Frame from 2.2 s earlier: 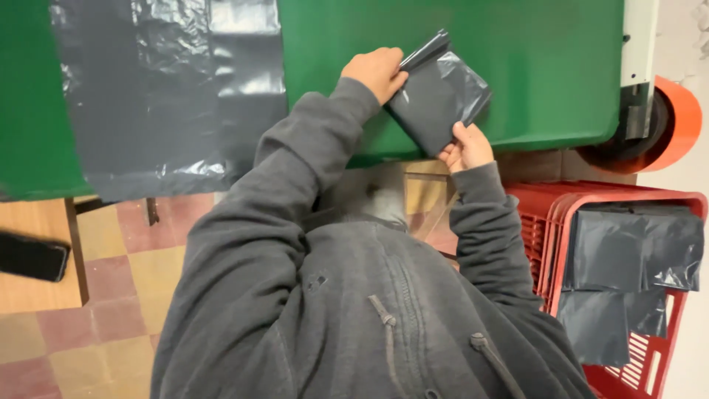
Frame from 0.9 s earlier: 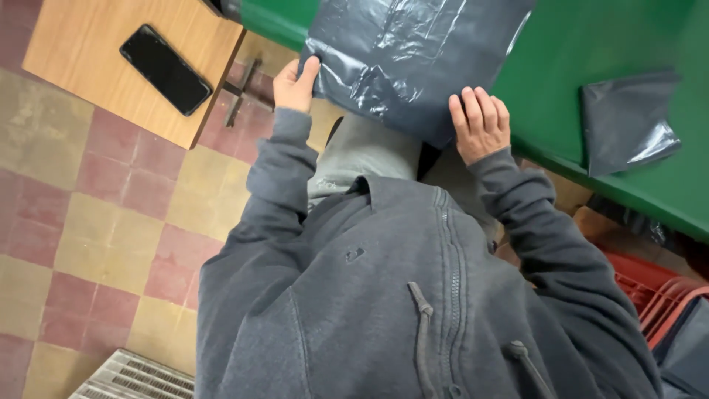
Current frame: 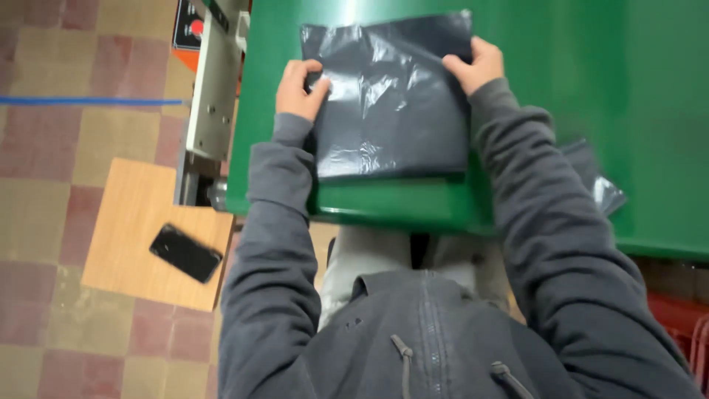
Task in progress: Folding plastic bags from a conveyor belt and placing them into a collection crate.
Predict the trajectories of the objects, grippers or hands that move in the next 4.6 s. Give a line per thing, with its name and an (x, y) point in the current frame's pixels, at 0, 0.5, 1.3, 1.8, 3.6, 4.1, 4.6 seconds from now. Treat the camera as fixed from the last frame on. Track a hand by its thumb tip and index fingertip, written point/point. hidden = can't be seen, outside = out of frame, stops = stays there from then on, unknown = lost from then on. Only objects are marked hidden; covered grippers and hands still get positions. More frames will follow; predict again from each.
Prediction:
dark gray plastic bag: (589, 180) (589, 180) (589, 180) (589, 180) hidden (610, 207) outside
dark gray plastic bag: (388, 100) (387, 117) (384, 138) (419, 146) (535, 191) (571, 184) outside
left hand: (325, 85)/(320, 72) (336, 95)/(323, 64) (311, 132)/(307, 111) (374, 209)/(368, 203) unknown
right hand: (451, 63)/(454, 51) (428, 67)/(438, 37) (449, 146)/(443, 142) (395, 193)/(384, 177) (595, 192)/(612, 202) (641, 198)/(708, 172) outside

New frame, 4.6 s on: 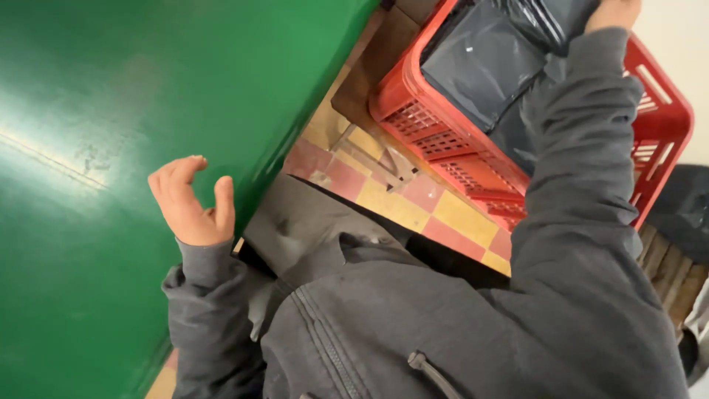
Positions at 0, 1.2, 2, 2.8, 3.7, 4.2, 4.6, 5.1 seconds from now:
dark gray plastic bag: hidden hidden hidden hidden (143, 183) (204, 225) (148, 174) (155, 165)
left hand: (229, 180)/(204, 158) (222, 219)/(207, 216) (187, 361)/(190, 361) (209, 356)/(193, 351) (240, 251)/(189, 242) (196, 319)/(214, 293) (45, 218)/(53, 223) (78, 205)/(57, 212)
right hand: outside outside (245, 234)/(235, 232) (300, 174)/(312, 155) (285, 181)/(284, 153) (325, 153)/(315, 135) unknown

